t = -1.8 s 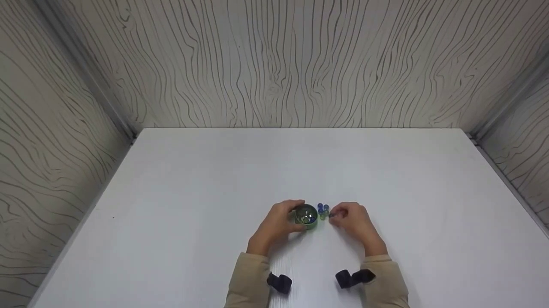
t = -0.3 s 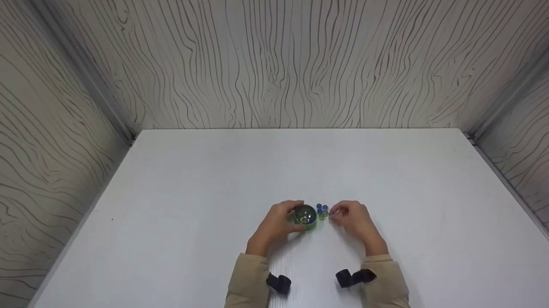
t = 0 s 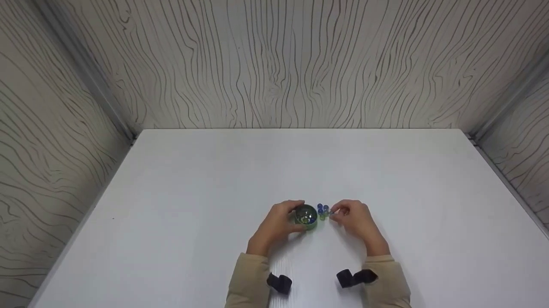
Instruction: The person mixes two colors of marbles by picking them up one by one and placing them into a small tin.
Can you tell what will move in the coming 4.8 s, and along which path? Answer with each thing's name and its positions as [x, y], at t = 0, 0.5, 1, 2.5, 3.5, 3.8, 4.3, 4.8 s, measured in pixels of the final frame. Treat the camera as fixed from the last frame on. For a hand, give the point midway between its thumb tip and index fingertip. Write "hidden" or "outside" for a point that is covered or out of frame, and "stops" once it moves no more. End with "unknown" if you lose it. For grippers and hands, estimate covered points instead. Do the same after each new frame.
blue glass marble: [331, 213] [330, 210] [326, 211] [321, 209] [316, 210] [315, 211] [315, 212] hidden
right hand: [338, 222] [336, 219] [333, 219] [326, 219] [322, 220] stops

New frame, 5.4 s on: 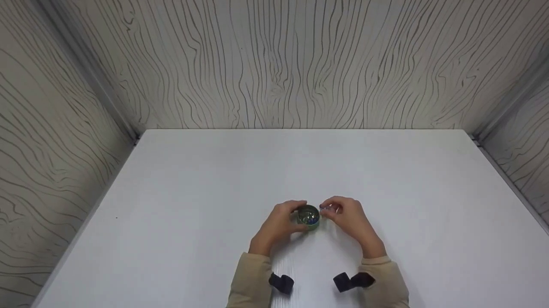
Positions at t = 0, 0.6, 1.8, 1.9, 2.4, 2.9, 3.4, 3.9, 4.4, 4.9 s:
right hand: [328, 217] [337, 215] [333, 225] [333, 226] [333, 227] [332, 229] [332, 230] [332, 229] [333, 227] [332, 224]

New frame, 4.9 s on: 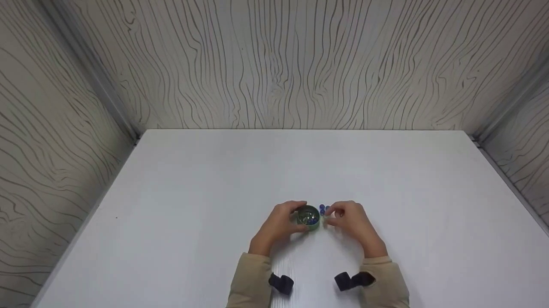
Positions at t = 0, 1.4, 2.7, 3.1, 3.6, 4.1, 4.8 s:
green glass marble: [325, 217] [323, 214] [317, 212] [315, 212] [315, 213] hidden hidden
right hand: [332, 225] [330, 221] [322, 220] [321, 221] [321, 222] [320, 222] [324, 219]

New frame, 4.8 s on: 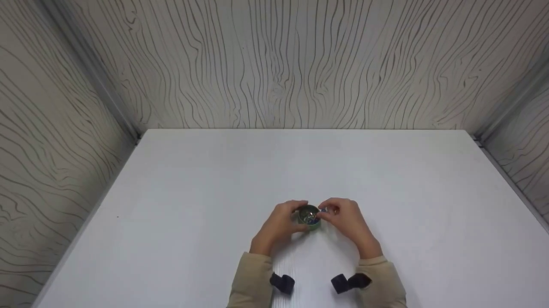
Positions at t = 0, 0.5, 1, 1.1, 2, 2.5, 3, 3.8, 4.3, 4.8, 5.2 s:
right hand: [325, 219] [333, 216] [339, 216] [339, 217] [337, 222] stops

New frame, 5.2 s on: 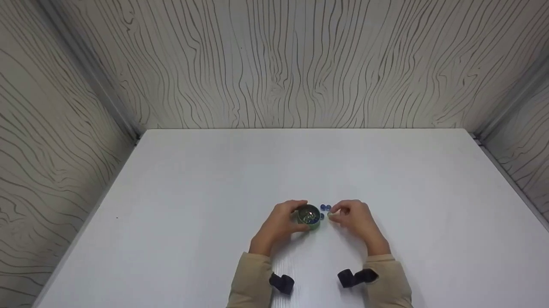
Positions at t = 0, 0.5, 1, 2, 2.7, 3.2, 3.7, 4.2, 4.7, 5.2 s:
green glass marble: [330, 215] [331, 214] [330, 213] [326, 212] [319, 211] [315, 212] [312, 214] hidden hidden hidden
right hand: [337, 222] [337, 220] [337, 220] [331, 218] [326, 219] [322, 221] [318, 222] [319, 220] [324, 217] [331, 217]

